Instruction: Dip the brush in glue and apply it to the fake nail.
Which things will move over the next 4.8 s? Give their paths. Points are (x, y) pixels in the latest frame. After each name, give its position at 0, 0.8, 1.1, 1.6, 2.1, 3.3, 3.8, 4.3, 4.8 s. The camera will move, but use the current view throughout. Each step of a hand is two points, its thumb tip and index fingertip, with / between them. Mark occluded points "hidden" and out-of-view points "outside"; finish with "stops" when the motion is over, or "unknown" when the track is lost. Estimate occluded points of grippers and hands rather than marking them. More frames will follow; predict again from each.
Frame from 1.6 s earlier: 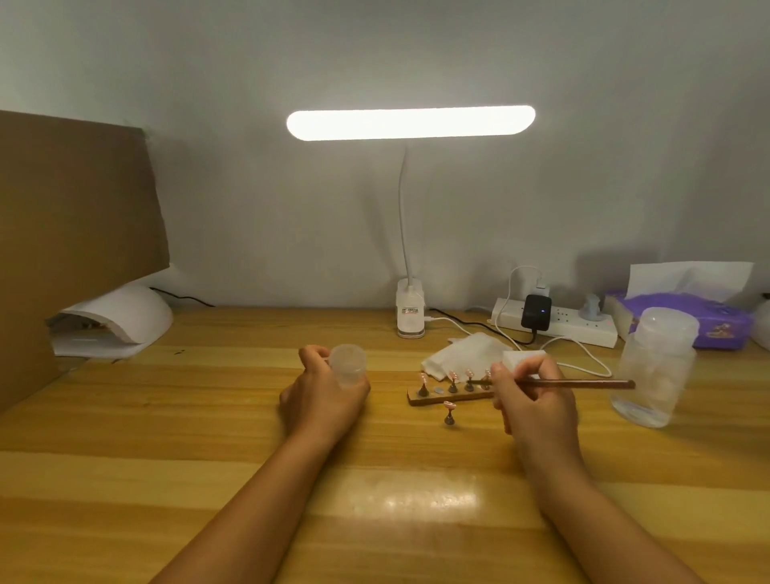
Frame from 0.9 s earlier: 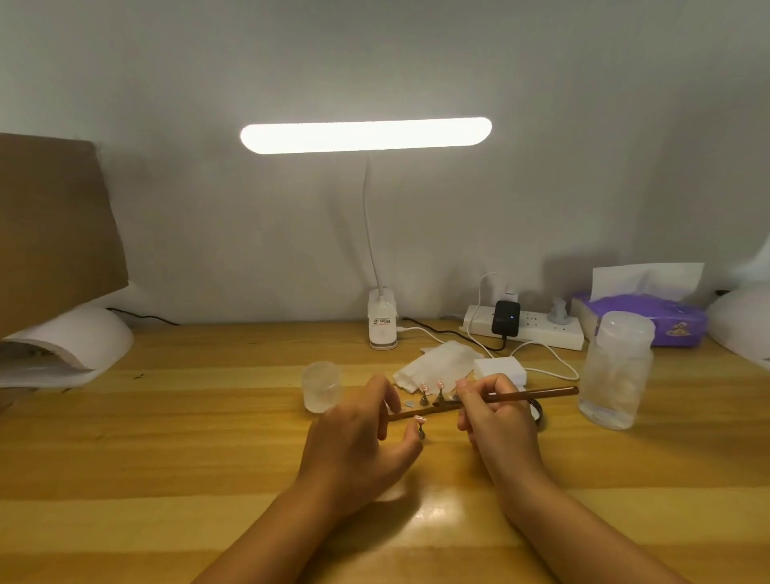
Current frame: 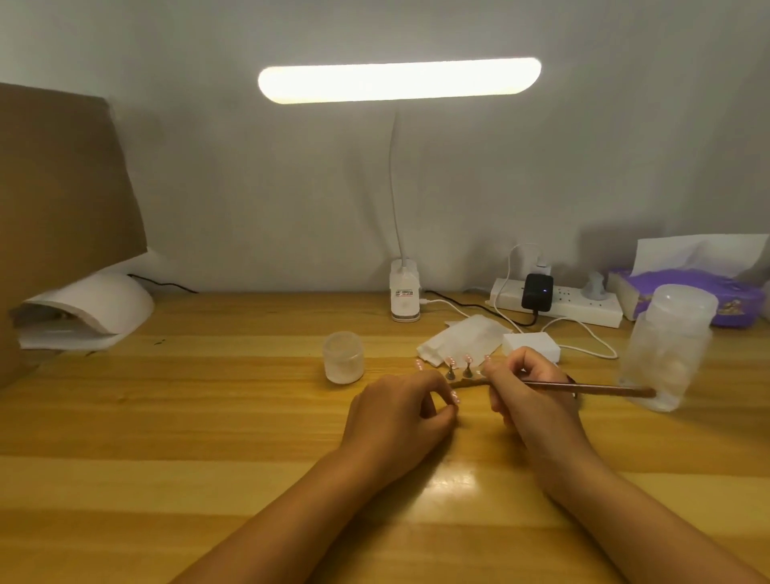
copper-handled nail brush: (561, 387) (550, 386) (541, 393) (540, 396) (549, 390) (545, 392) (548, 385) (553, 388) (548, 392)
left hand: (461, 405)/(459, 397) (452, 410)/(450, 406) stops
right hand: (481, 359)/(488, 379) (474, 370)/(480, 389) (466, 367)/(475, 387) (463, 378)/(474, 391) (473, 387)/(486, 394) (467, 391)/(479, 393) (471, 384)/(485, 391) (470, 382)/(483, 393) (471, 391)/(484, 397)

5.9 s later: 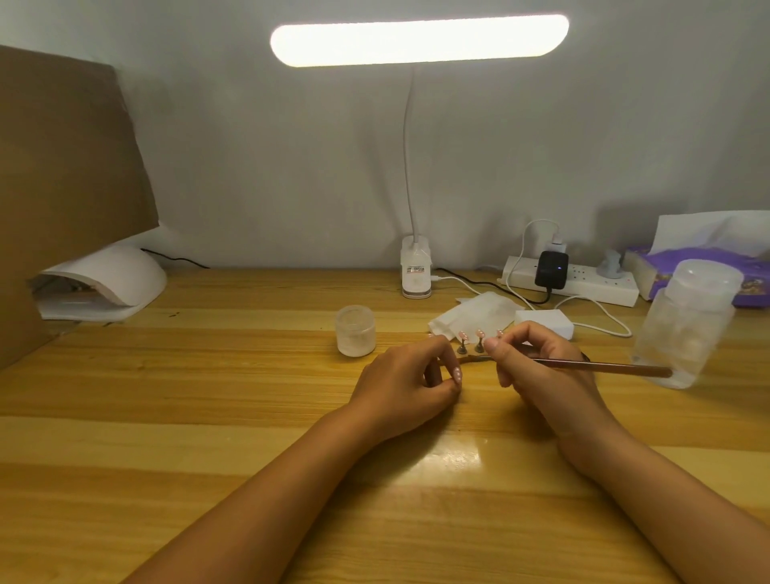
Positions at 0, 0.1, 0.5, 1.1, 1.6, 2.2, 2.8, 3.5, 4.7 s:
copper-handled nail brush: (571, 365) (567, 365) (552, 375) (557, 375) (558, 374) (565, 367) (572, 360) (576, 364) (558, 368)
right hand: (482, 336)/(490, 350) (485, 343)/(493, 351) (471, 360)/(483, 364) (474, 357)/(486, 363) (479, 367)/(490, 367) (489, 340)/(496, 344) (493, 344)/(499, 358) (494, 335)/(495, 347) (475, 351)/(488, 366)

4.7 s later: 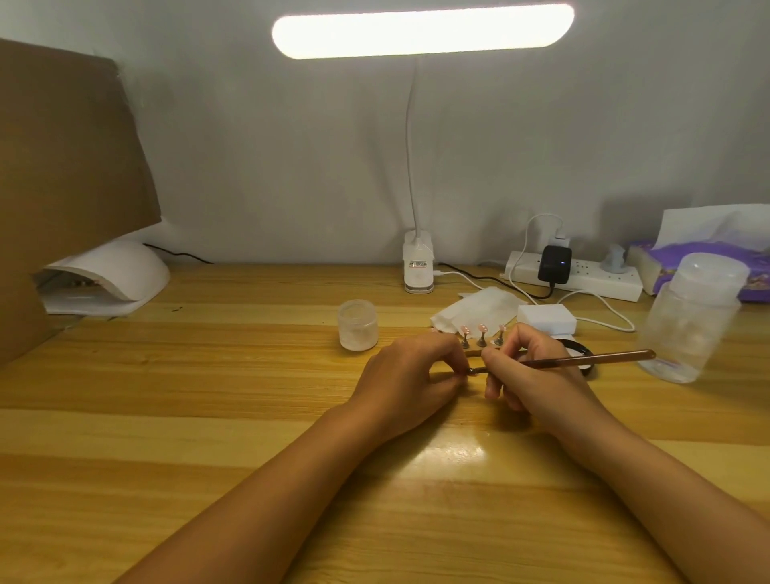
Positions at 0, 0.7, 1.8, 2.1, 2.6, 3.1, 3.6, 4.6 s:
right hand: (477, 345)/(490, 360) (476, 344)/(489, 357) (481, 333)/(488, 342) (483, 339)/(495, 354) (481, 361)/(492, 364) (482, 361)/(492, 365) (483, 353)/(496, 361) (477, 348)/(492, 357)

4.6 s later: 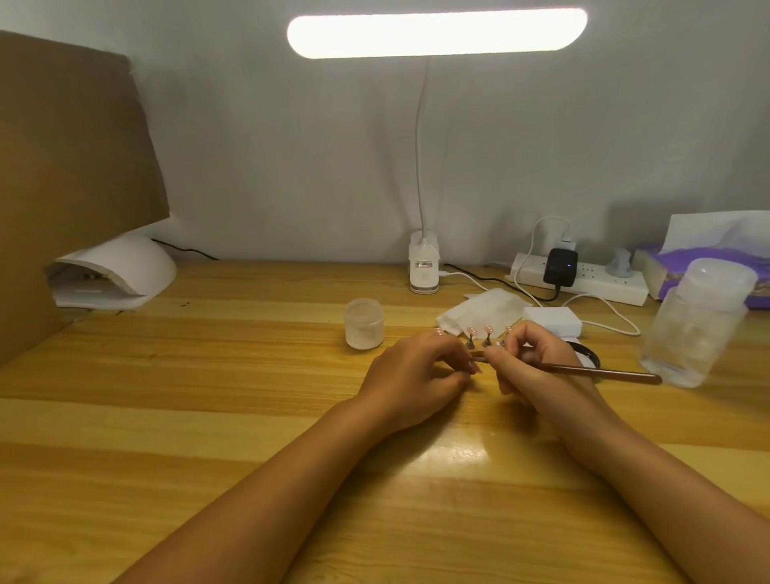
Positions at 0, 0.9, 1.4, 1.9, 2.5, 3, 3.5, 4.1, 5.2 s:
copper-handled nail brush: (567, 370) (562, 358) (570, 371) (567, 373) (575, 376) (514, 388) (513, 393) (516, 387) (509, 390)
pink fake nail on small metal stand: (472, 368) (479, 365) (474, 370) (478, 370) (479, 367) (477, 351) (478, 350) (490, 347) (486, 360)
wooden nail stand holder bar: (476, 353) (476, 353) (476, 353) (476, 353) (476, 353) (476, 353) (476, 353) (471, 353) (477, 372)
left hand: (469, 374)/(475, 369) (470, 373)/(474, 367) (470, 375)/(473, 368) (468, 374)/(472, 368) (470, 373)/(476, 366) (463, 358)/(472, 336) (472, 363)/(475, 323) (446, 354)/(434, 323) (461, 374)/(469, 350)
right hand: (483, 348)/(498, 358) (486, 361)/(502, 365) (481, 352)/(495, 359) (480, 348)/(493, 357) (502, 320)/(508, 334) (464, 363)/(473, 330) (466, 364)/(476, 336) (476, 359)/(487, 337) (471, 367)/(473, 342)

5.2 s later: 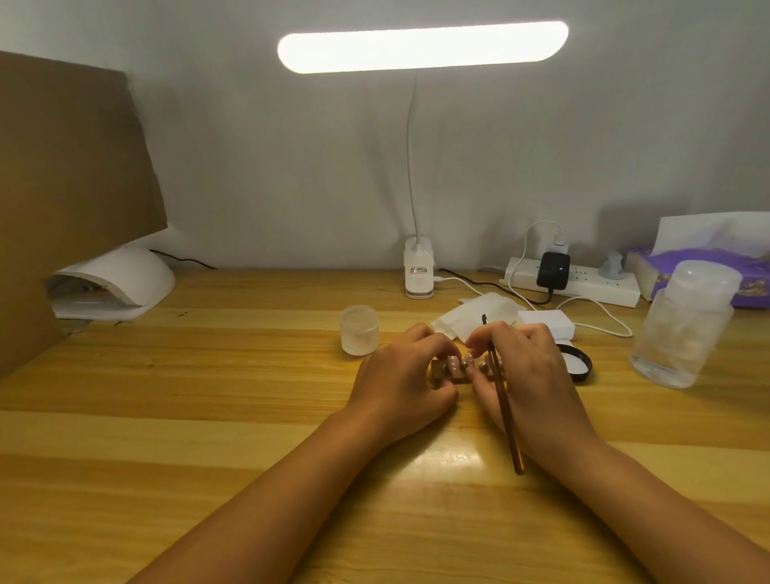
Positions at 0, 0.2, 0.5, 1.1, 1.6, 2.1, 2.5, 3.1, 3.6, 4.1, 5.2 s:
copper-handled nail brush: (502, 394) (500, 387) (504, 387) (505, 388) (495, 400) (492, 403) (492, 400) (521, 383) (486, 384) (473, 383) (556, 355)
small translucent glue jar: (359, 331) (359, 331) (359, 331) (359, 331) (359, 331) (359, 328) (370, 331) (419, 346) (426, 349) (430, 353) (367, 329)
pink fake nail on small metal stand: (469, 365) (470, 366) (448, 335) stops
pink fake nail on small metal stand: (484, 366) (484, 366) (484, 366) (480, 358) (470, 371) (467, 374) stops
wooden nail stand holder bar: (469, 376) (472, 377) (473, 375) (472, 370) (464, 357) stops
left hand: (455, 378)/(463, 355) (456, 378)/(462, 354) (452, 372)/(455, 347) (452, 363)/(446, 343) (434, 344)/(434, 314) (380, 325)/(334, 288) (394, 337)/(355, 307) (444, 370)/(413, 318) (443, 371)/(415, 323) (441, 377)/(421, 326) (384, 341)/(347, 300)
right hand: (464, 371)/(466, 347) (467, 375)/(471, 338) (475, 369)/(477, 339) (481, 367)/(479, 340) (462, 378)/(464, 351) (452, 382)/(453, 352) (450, 385)/(470, 352) (481, 334)/(494, 327) (452, 367)/(462, 365) (442, 375)/(448, 373) (504, 327)/(489, 333)

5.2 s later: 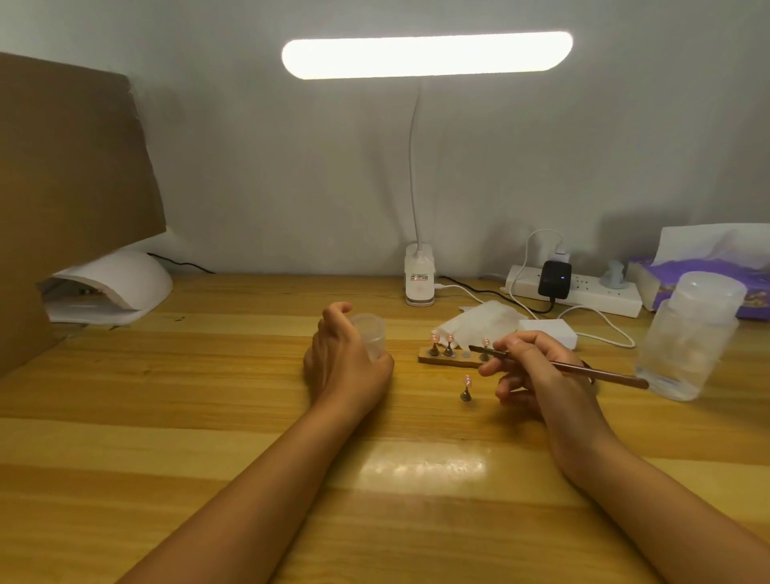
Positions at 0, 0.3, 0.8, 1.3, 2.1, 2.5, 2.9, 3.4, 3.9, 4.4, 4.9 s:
copper-handled nail brush: (559, 366) (577, 373) (562, 363) (554, 374) (555, 373) (556, 371) (549, 347) (557, 345) (555, 342) (543, 345) (545, 344)
left hand: (384, 350)/(347, 307) (458, 383)/(447, 358) (462, 382)/(461, 381) (460, 386)/(463, 381) (461, 387)/(459, 384) (472, 385)/(466, 381) (467, 387)/(464, 383) (473, 388)/(468, 384) (469, 387)/(467, 383) stops
right hand: (506, 337)/(491, 343) (494, 339)/(498, 354) (488, 338)/(489, 358) (476, 351)/(487, 369) (483, 366)/(496, 373) (495, 336)/(484, 349) (495, 334)/(490, 354) (505, 332)/(494, 351) (501, 337)/(499, 350) (488, 343)/(488, 355) (491, 342)/(492, 355)

